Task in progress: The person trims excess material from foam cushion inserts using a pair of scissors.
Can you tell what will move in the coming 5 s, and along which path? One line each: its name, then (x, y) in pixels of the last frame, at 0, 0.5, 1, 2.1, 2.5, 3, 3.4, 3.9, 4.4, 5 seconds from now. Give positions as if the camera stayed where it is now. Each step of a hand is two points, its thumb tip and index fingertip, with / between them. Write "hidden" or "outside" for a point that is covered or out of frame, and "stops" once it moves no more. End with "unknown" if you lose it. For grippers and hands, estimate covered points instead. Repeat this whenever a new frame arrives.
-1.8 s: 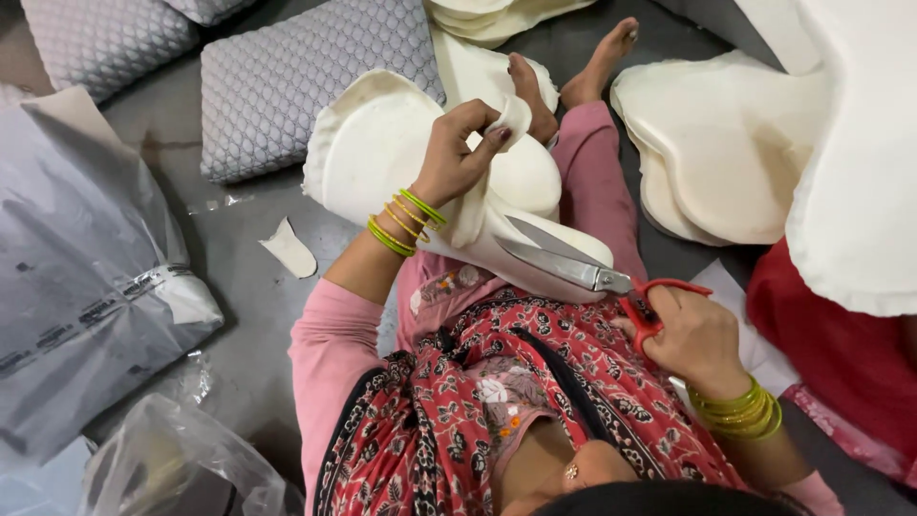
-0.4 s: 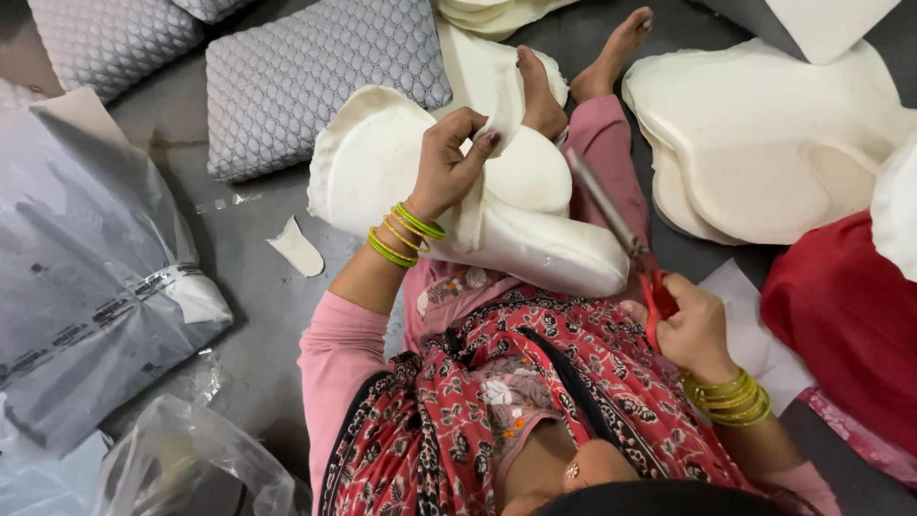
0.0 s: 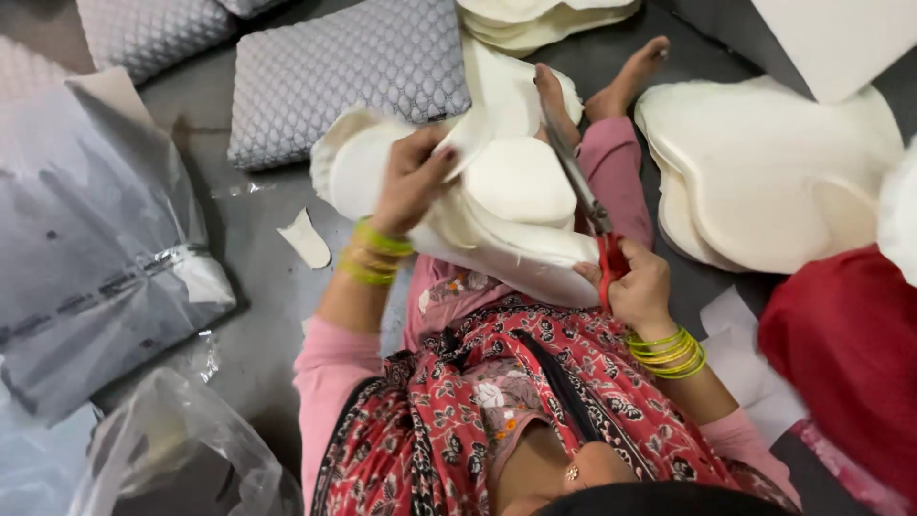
red-handled scissors: (598, 218) (590, 196) (591, 199) (641, 203) (614, 228) (604, 229) (602, 226) (604, 224) (633, 220) (677, 200)
cream notched foam cushion insert: (466, 204) (453, 212) (453, 210) (483, 213) (497, 210) (496, 207) (497, 205) (495, 207) (503, 210) (510, 213)
long thin foam scrap strip: (461, 143) (325, 294) stops
left hand: (454, 168)/(459, 163) (478, 262)/(480, 236) (489, 244)/(487, 236) (459, 191)/(358, 118) (494, 198)/(410, 119) (499, 192)/(414, 120) (500, 188)/(415, 118) (499, 190)/(416, 118) (506, 190)/(428, 117) (515, 194)/(446, 114)
right hand: (576, 266)/(607, 252) (567, 248)/(597, 232) (571, 247)/(601, 232) (617, 260)/(653, 247) (590, 285)/(629, 260) (578, 278)/(619, 265) (574, 270)/(617, 257) (581, 267)/(620, 259) (616, 268)/(657, 264) (667, 252)/(709, 238)

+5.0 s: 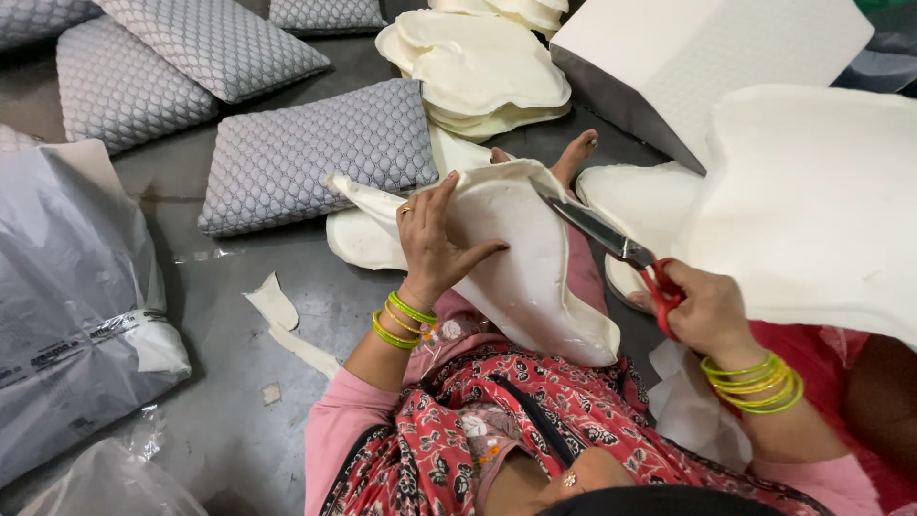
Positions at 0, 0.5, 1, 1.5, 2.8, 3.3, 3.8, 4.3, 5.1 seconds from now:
red-handled scissors: (635, 254) (656, 246) (686, 229) (691, 217) hidden (799, 233) (693, 302) (660, 310) (538, 330)
cream notched foam cushion insert: (502, 258) (502, 261) (505, 263) (507, 265) (513, 250) (435, 120) (482, 257) (494, 247) (466, 211)
left hand: (504, 244)/(451, 174) (509, 252)/(461, 177) (516, 256)/(473, 176) (526, 258)/(486, 178) (521, 234)/(471, 133) (540, 112)/(511, 87) (463, 310)/(441, 286) (430, 193)/(414, 166) (431, 289)/(428, 294)
right hand: (631, 297)/(664, 285) (661, 300)/(689, 269) (707, 289)/(748, 257) (730, 284)/(764, 243) unknown

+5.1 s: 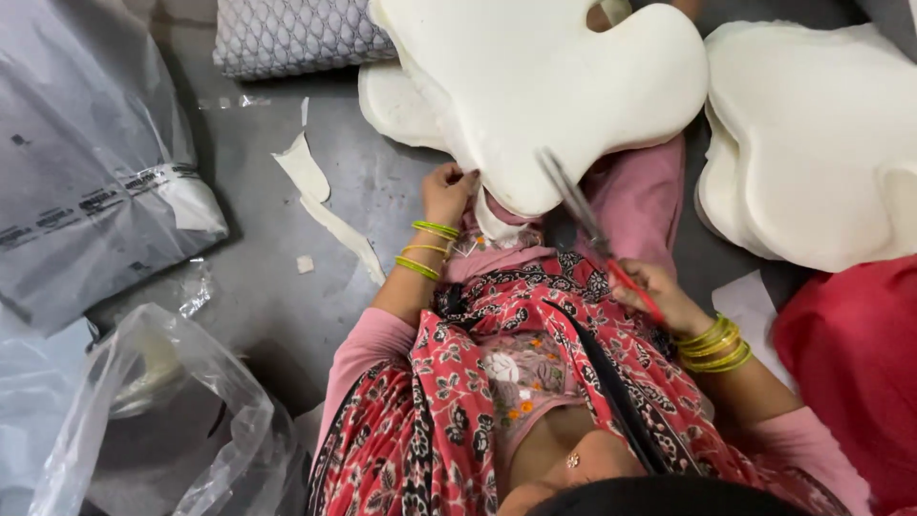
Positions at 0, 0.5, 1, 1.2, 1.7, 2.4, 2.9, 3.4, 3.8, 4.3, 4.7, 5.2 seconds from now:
red-handled scissors: (599, 244) (564, 253) (527, 229) (527, 231) (527, 227) (512, 210) (507, 199) (497, 183) (497, 183) (493, 172) (512, 177) (524, 175)
cream notched foam cushion insert: (537, 79) (533, 79) (531, 84) (537, 77) (539, 68) (542, 64) (539, 45) (541, 38) (541, 37) (541, 38) (541, 39) (544, 47)
left hand: (481, 177)/(477, 182) (480, 185)/(473, 177) (485, 181)/(476, 175) (493, 185)/(486, 178) (497, 185)/(490, 177) (495, 194)/(493, 180) (466, 122)/(467, 127) (466, 126)/(467, 131) (454, 107)/(458, 111) (457, 103)/(459, 108) (438, 100)/(448, 108) (453, 96)/(455, 100)
right hand: (613, 294)/(614, 289) (591, 285)/(593, 296) (544, 264)/(548, 274) (542, 270)/(550, 280) (536, 269)/(539, 276) (517, 246)/(515, 252) (514, 233)/(514, 243) (498, 213)/(503, 226) (498, 211)/(504, 225) (496, 200)/(503, 214) (525, 211)/(534, 222) (539, 198)/(552, 214)

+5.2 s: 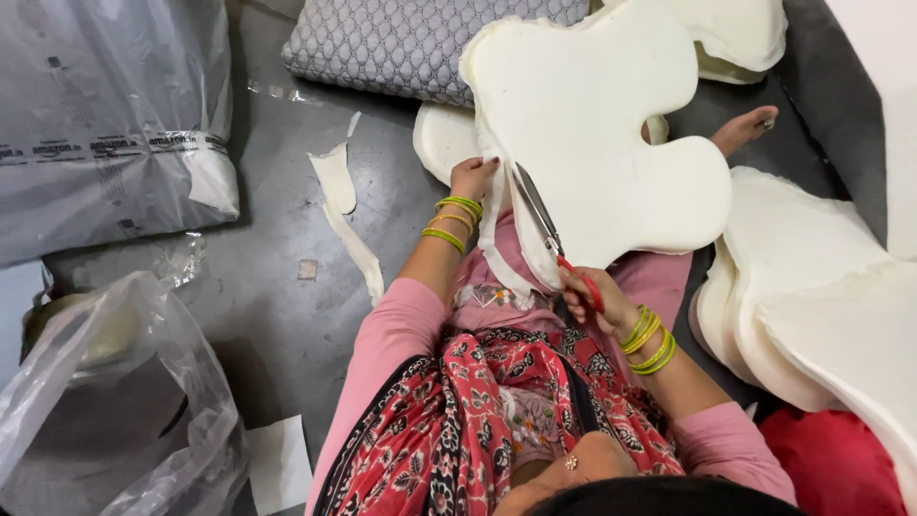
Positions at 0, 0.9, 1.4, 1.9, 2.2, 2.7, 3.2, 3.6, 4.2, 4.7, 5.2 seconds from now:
red-handled scissors: (553, 245) (541, 211) (537, 206) (531, 198) (533, 198) (525, 187) (519, 187) (504, 179) (499, 180) (492, 161) (491, 143)
left hand: (497, 157)/(497, 160) (498, 157)/(499, 159) (485, 129)/(484, 136) (484, 127)/(485, 136) (484, 130)/(484, 136) (486, 132)/(486, 136) (477, 101)/(475, 107) (473, 114)/(475, 119) (469, 97)/(466, 105) (472, 105)/(472, 112) (477, 108)/(475, 113)
right hand: (562, 270)/(569, 287) (543, 244)/(556, 256) (540, 237)/(550, 251) (529, 234)/(543, 244) (534, 230)/(545, 243) (523, 216)/(533, 231) (522, 212)/(531, 230) (504, 206)/(510, 222) (494, 210)/(504, 226) (485, 191)/(494, 205) (483, 170)/(486, 188)

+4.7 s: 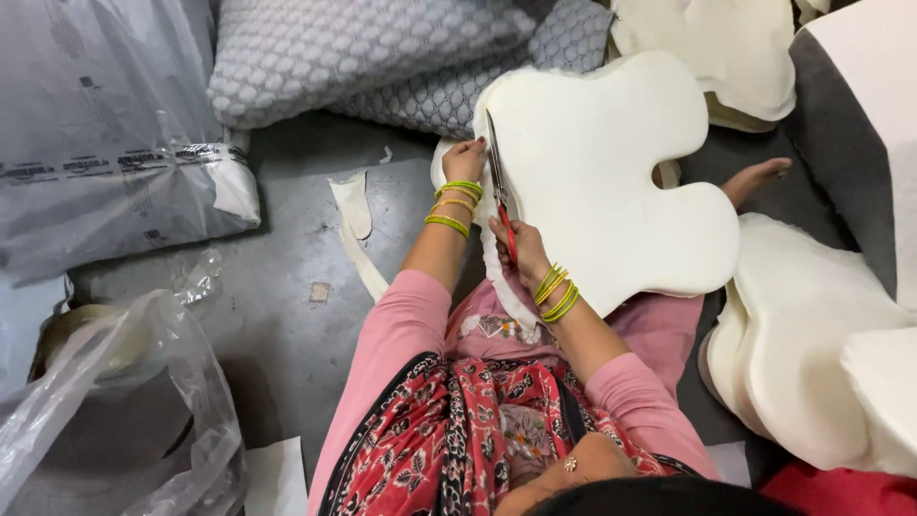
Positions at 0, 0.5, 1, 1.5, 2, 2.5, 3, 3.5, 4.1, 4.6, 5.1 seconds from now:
red-handled scissors: (500, 193) (499, 177) (492, 177) (624, 336) (725, 413) (771, 441) (613, 383) (586, 372) (560, 358) (551, 349) (540, 326)
cream notched foam cushion insert: (599, 183) (608, 183) (615, 181) (624, 201) (624, 185) (626, 224) (622, 213) (630, 216) (634, 216) (636, 215) (641, 212)
left hand: (483, 137)/(483, 144) (488, 140)/(486, 144) (480, 143)/(478, 147) (519, 176)/(511, 171) (628, 193)/(631, 182) (596, 317)/(604, 312) (507, 275)/(506, 282) (525, 291)/(524, 292) (524, 297)/(524, 296) (523, 271)/(516, 283) (528, 270)/(515, 277)
right hand: (491, 221)/(500, 236) (491, 201)/(493, 219) (490, 197)/(488, 220) (621, 386)/(619, 393) (700, 471)/(692, 454) (742, 501)/(730, 472) (625, 428)/(625, 427) (604, 409)/(608, 415) (566, 391)/(566, 398) (551, 381)/(555, 396) (545, 349)/(533, 369)

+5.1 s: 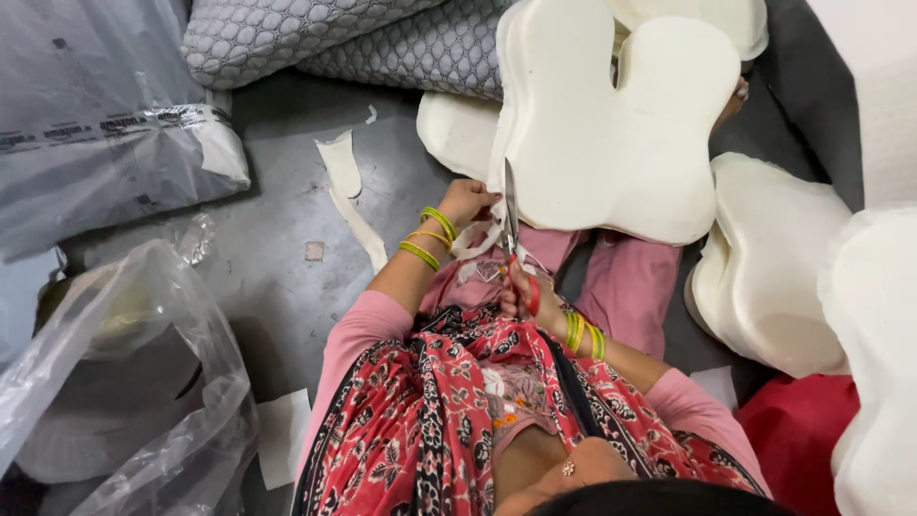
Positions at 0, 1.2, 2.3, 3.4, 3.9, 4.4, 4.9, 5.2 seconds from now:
red-handled scissors: (512, 244) (493, 231) (493, 222) (498, 205) (506, 201) (506, 202) (626, 267) (634, 280)
cream notched foam cushion insert: (609, 129) (616, 132) (614, 132) (615, 138) (615, 143) (616, 149) (620, 129) (624, 122)
left hand: (500, 195)/(488, 204) (496, 166)/(493, 171) (494, 171)/(493, 176) (486, 181)/(486, 184) (485, 182)/(483, 186) (476, 184)/(477, 187) (473, 162)/(475, 160) (516, 166)/(521, 179)
right hand: (516, 264)/(507, 286) (490, 247)/(478, 273) (491, 235)/(480, 260) (488, 218)/(482, 243) (491, 214)/(486, 234) (494, 222)/(492, 237) (617, 310)/(612, 313) (611, 320)/(635, 318)

